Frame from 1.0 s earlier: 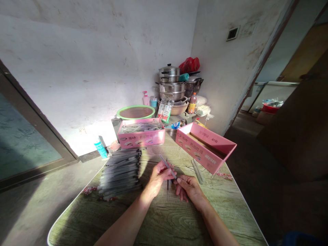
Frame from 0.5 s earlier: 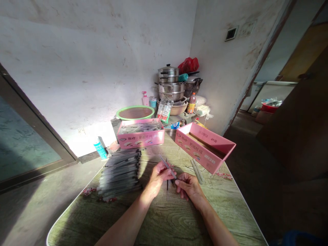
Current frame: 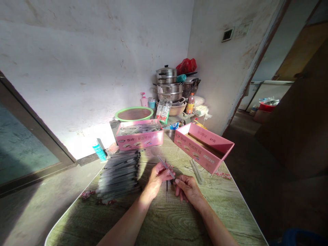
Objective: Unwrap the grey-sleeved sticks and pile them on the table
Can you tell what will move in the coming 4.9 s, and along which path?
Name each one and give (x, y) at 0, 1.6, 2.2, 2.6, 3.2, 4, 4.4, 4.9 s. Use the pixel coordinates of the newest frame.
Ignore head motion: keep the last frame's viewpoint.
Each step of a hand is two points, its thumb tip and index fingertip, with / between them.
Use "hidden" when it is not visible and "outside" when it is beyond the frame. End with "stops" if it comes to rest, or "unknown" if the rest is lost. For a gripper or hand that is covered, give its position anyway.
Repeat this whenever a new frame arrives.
grey-sleeved stick: (166, 167) (152, 157) (169, 173) (166, 170) (190, 170) stops
left hand: (170, 170)/(168, 167) (161, 162)/(157, 157) (175, 175)/(172, 163) (177, 178)/(173, 164) (167, 171)/(170, 165) (121, 162)/(123, 163) (122, 164)/(124, 162) (129, 159)/(132, 157)
right hand: (176, 178)/(176, 185) (183, 180)/(183, 184) (177, 179)/(175, 184) (174, 181)/(175, 187) (196, 178)/(199, 184) (194, 175)/(196, 178) stops

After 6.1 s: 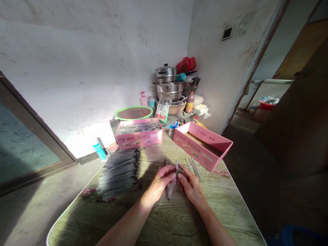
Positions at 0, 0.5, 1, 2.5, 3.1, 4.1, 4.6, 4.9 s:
grey-sleeved stick: (173, 182) (176, 185) (178, 187) (169, 171) stops
left hand: (177, 174)/(179, 171) (177, 174)/(177, 172) (162, 163)/(157, 171) (160, 160)/(160, 163) stops
right hand: (180, 174)/(177, 165) (173, 181)/(172, 167) (173, 182)/(173, 169) (179, 174)/(177, 185) (178, 175)/(177, 183) (177, 174)/(177, 183) (175, 178)/(178, 181) (175, 177)/(177, 182)

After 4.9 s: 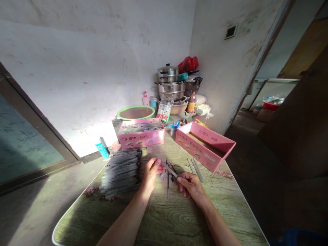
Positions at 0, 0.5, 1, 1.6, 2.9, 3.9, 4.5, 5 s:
grey-sleeved stick: (171, 170) (162, 163) (163, 164) (155, 159) (197, 166) hidden hidden hidden
grey-sleeved stick: hidden hidden hidden hidden hidden (129, 160) (176, 173) (175, 169)
left hand: (161, 159)/(161, 163) (155, 157)/(154, 161) (160, 158)/(159, 162) (145, 155)/(147, 157) (143, 155)/(147, 154) (131, 160)/(134, 161) (167, 171)/(171, 170) (165, 163)/(165, 163)
right hand: (177, 177)/(179, 182) (181, 176)/(182, 182) (184, 173)/(180, 174) (190, 175)/(187, 179) (200, 174)/(203, 178) (195, 171)/(196, 171) (186, 171)/(185, 180) (189, 170)/(186, 178)

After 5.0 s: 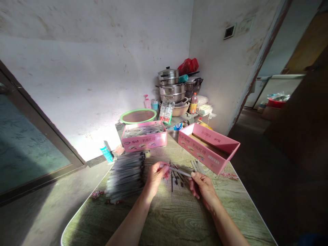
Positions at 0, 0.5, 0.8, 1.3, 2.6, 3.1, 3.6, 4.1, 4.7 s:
grey-sleeved stick: (179, 172) (180, 172) (179, 173) (178, 173) (177, 170) (174, 168) (165, 165) (166, 165) (201, 168)
left hand: (168, 166)/(169, 166) (170, 169)/(169, 169) (168, 168)/(168, 169) (167, 168)/(167, 169) (164, 166)/(164, 167) (164, 166)/(164, 166) (159, 162)/(158, 164) (160, 163)/(160, 164) (164, 166)/(165, 168)
right hand: (193, 172)/(190, 180) (193, 171)/(190, 181) (191, 175)/(191, 181) (191, 173)/(190, 181) (191, 174)/(192, 181) (187, 179)/(184, 180) (196, 174)/(194, 177) (190, 178)/(188, 176) (208, 175)/(208, 177)

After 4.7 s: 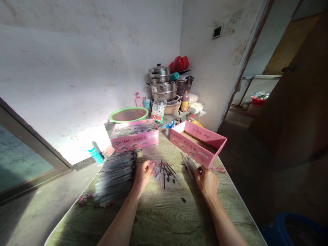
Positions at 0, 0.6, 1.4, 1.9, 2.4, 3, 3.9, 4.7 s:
grey-sleeved stick: hidden hidden (123, 167) (132, 162) (164, 174) (169, 169) (165, 170) (167, 172)
left hand: (155, 164)/(156, 166) (157, 169)/(158, 164) (131, 167)/(132, 164) (139, 164)/(142, 163) (172, 177)/(172, 180) (153, 159)/(157, 160) (156, 162)/(156, 164) (157, 162)/(157, 164)
right hand: (198, 170)/(198, 171) (191, 171)/(193, 167) (186, 172)/(186, 171) (183, 171)/(182, 170) (175, 176)/(179, 186) (179, 172)/(182, 182) (177, 173)/(178, 184) (176, 174)/(177, 183)

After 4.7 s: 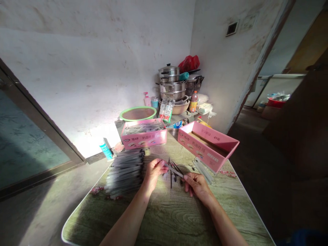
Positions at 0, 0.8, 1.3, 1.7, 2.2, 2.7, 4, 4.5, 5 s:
grey-sleeved stick: (175, 172) (175, 171) (170, 168) (170, 167) (168, 165) (163, 161) (202, 167) (199, 165) (199, 165)
left hand: (166, 161)/(165, 163) (165, 161)/(164, 164) (161, 160)/(161, 163) (160, 160)/(160, 163) (160, 159)/(160, 162) (155, 157)/(157, 158) (160, 161)/(161, 158) (117, 159)/(117, 157) (116, 167)/(111, 167)
right hand: (184, 174)/(185, 184) (182, 178)/(187, 180) (184, 176)/(188, 180) (187, 179)/(185, 180) (187, 175)/(186, 180) (192, 177)/(190, 179) (205, 173)/(208, 177) (203, 171)/(205, 173) (203, 171)/(205, 172)

